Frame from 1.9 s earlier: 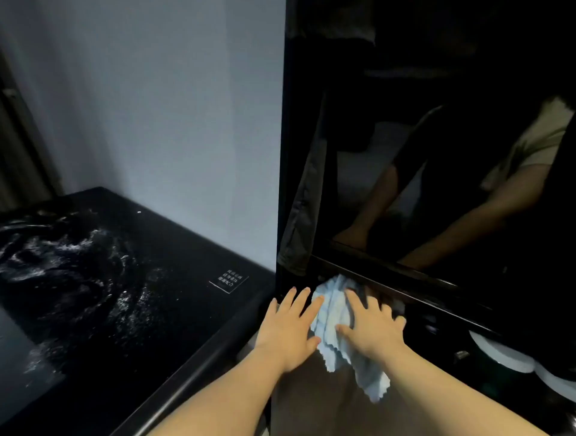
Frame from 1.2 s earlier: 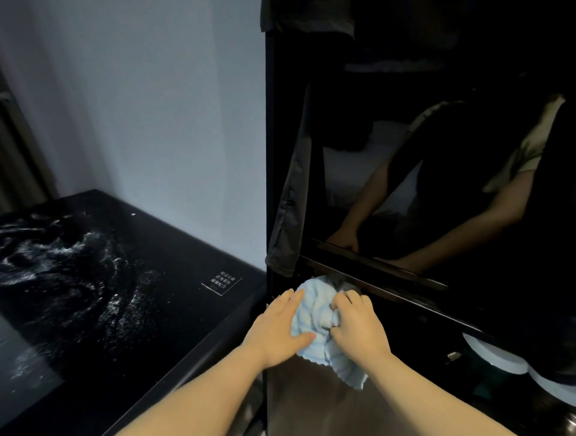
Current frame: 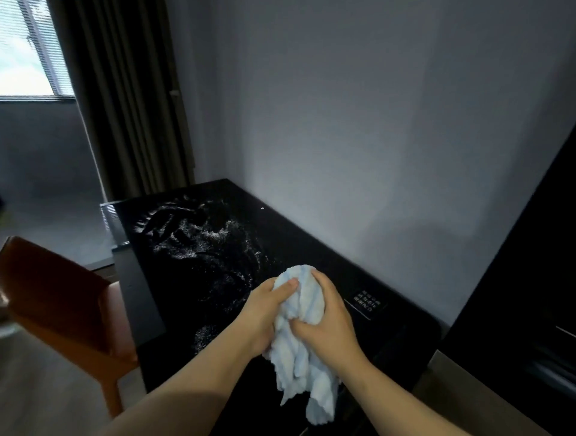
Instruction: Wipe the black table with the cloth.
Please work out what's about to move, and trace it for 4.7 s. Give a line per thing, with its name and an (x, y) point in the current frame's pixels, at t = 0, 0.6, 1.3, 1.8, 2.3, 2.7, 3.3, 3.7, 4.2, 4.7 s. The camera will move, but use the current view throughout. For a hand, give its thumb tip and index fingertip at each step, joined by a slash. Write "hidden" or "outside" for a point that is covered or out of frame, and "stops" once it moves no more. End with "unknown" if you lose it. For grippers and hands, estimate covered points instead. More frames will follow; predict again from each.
light blue cloth: (301, 337) (379, 337) (394, 319) (375, 338) (375, 332) (372, 320) (370, 337) (377, 328) (362, 354) (351, 356)
left hand: (296, 282)/(302, 285) (303, 318)/(301, 300) (331, 336)/(315, 307) (327, 333)/(317, 307) (326, 347)/(318, 306) (325, 347)/(317, 306) (319, 351)/(313, 310) (320, 353)/(312, 310) (316, 346)/(309, 312) (275, 349)/(277, 323)
right hand: (286, 319)/(306, 269) (371, 323)/(373, 292) (381, 314)/(382, 302) (357, 339)/(356, 321) (361, 334)/(358, 319) (355, 315)/(353, 296) (356, 337)/(353, 317) (360, 333)/(360, 312) (352, 366)/(342, 337) (340, 357)/(334, 336)

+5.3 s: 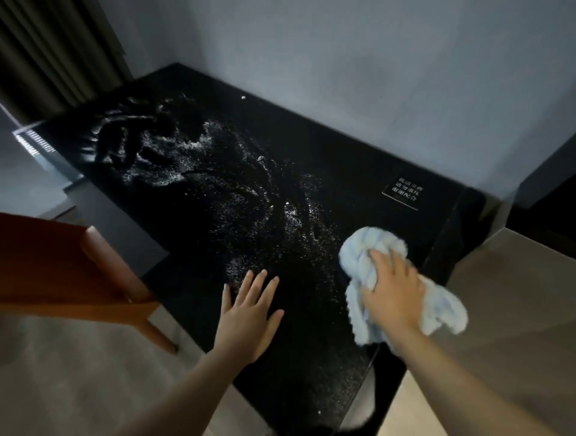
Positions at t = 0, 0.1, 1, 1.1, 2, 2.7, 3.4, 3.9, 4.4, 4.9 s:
light blue cloth: (387, 288) (350, 333) (311, 333) (325, 329) (322, 349) (277, 310) (275, 309) (272, 282) (290, 264) (350, 287)
left hand: (281, 305)/(275, 270) (280, 310)/(272, 275) (262, 295)/(272, 260) (254, 287)/(267, 254) (241, 281)/(259, 248) (231, 277)/(255, 250) (237, 260)/(255, 226) (239, 254)/(258, 225) (236, 248)/(259, 220) (265, 222)/(285, 194)
right hand: (367, 276)/(371, 249) (321, 348)/(315, 308) (282, 330)/(294, 294) (313, 317)/(326, 287) (311, 323)/(340, 294) (262, 297)/(284, 262) (255, 289)/(279, 257) (266, 274)/(278, 235) (285, 262)/(303, 230) (341, 276)/(369, 256)

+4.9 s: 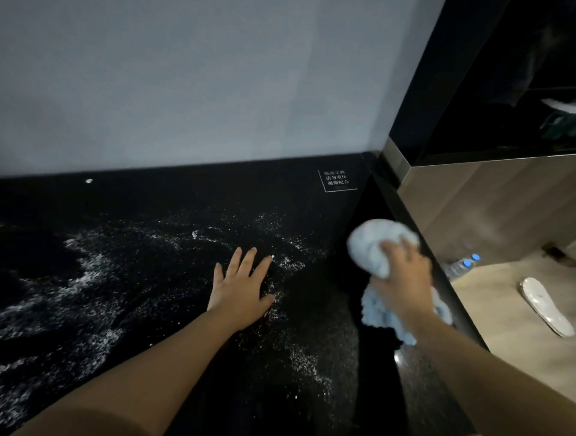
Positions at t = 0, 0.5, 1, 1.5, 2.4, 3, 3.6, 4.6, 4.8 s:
light blue cloth: (392, 279) (420, 242) (373, 228) (362, 184) (319, 187) (313, 177) (336, 175) (324, 205) (328, 223)
left hand: (274, 290)/(269, 249) (311, 247)/(301, 214) (317, 223)/(301, 193) (305, 214)/(295, 195) (249, 205)/(243, 197) (251, 214)/(242, 196) (252, 215)/(243, 196) (252, 230)/(248, 209) (252, 243)/(250, 221)
right hand: (378, 277)/(380, 245) (412, 235)/(420, 216) (361, 231)/(347, 212) (353, 180)/(347, 162) (308, 186)/(297, 173) (298, 172)/(293, 157) (313, 171)/(318, 154) (300, 210)/(302, 205) (305, 226)/(308, 226)

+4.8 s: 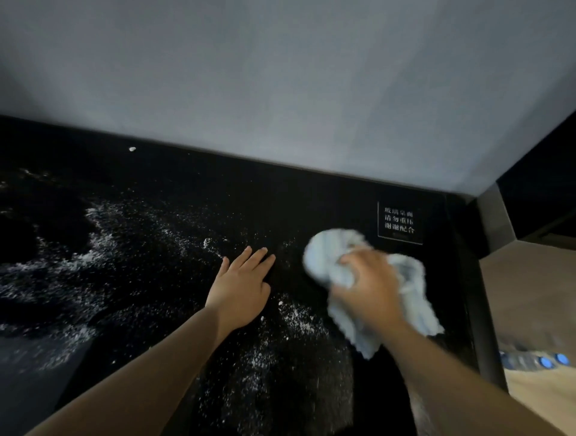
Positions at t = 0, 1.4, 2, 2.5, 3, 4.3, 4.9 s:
light blue cloth: (364, 286) (364, 335) (388, 319) (380, 303) (389, 207) (410, 303) (402, 353)
left hand: (264, 275)/(271, 246) (248, 321)/(256, 284) (244, 321)/(256, 285) (258, 277)/(266, 244) (276, 225)/(280, 200) (294, 301)/(301, 266) (287, 329)/(296, 290)
right hand: (334, 279)/(338, 280) (332, 315)/(337, 303) (349, 298)/(372, 263) (351, 282)/(356, 257) (368, 193)/(372, 173) (372, 290)/(378, 261) (372, 345)/(366, 316)

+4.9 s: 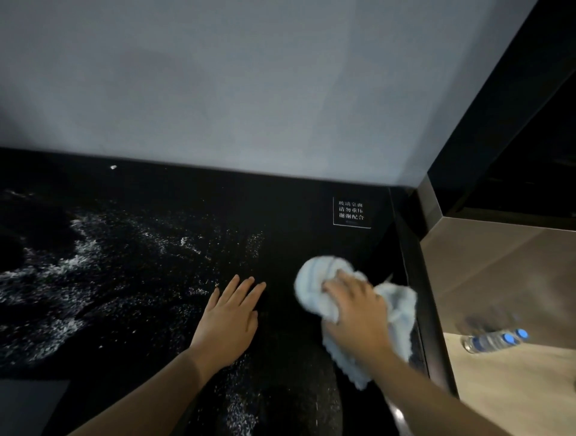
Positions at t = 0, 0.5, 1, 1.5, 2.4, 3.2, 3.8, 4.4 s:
light blue cloth: (353, 313) (365, 332) (297, 380) (282, 417) outside outside outside outside
left hand: (255, 303)/(262, 271) (248, 325)/(250, 289) (197, 364)/(203, 323) (179, 387)/(182, 339) (168, 430)/(175, 381) (145, 433)/(167, 390) (131, 413)/(158, 369) (129, 410)/(156, 368)
right hand: (328, 308)/(324, 288) (341, 327)/(343, 307) (277, 380)/(275, 357) (251, 428)/(258, 382) outside/(354, 426) outside/(311, 419) outside/(285, 394) outside/(238, 424)

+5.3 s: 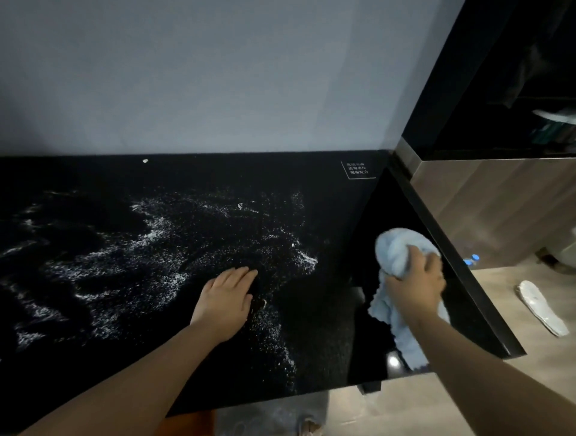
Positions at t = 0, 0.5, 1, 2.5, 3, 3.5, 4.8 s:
light blue cloth: (407, 289) (357, 254) (356, 245) (330, 192) (321, 191) (322, 198) (350, 173)
left hand: (251, 288)/(254, 262) (245, 267)/(229, 250) (239, 268)/(232, 252) (222, 233)/(213, 221) (217, 237)/(213, 220) (216, 238)/(213, 218) (244, 213)/(216, 196)
right hand: (389, 275)/(413, 250) (330, 253)/(330, 222) (331, 246)/(333, 216) (312, 194)/(311, 173) (305, 195)/(301, 174) (309, 201)/(308, 179) (336, 170)/(345, 152)

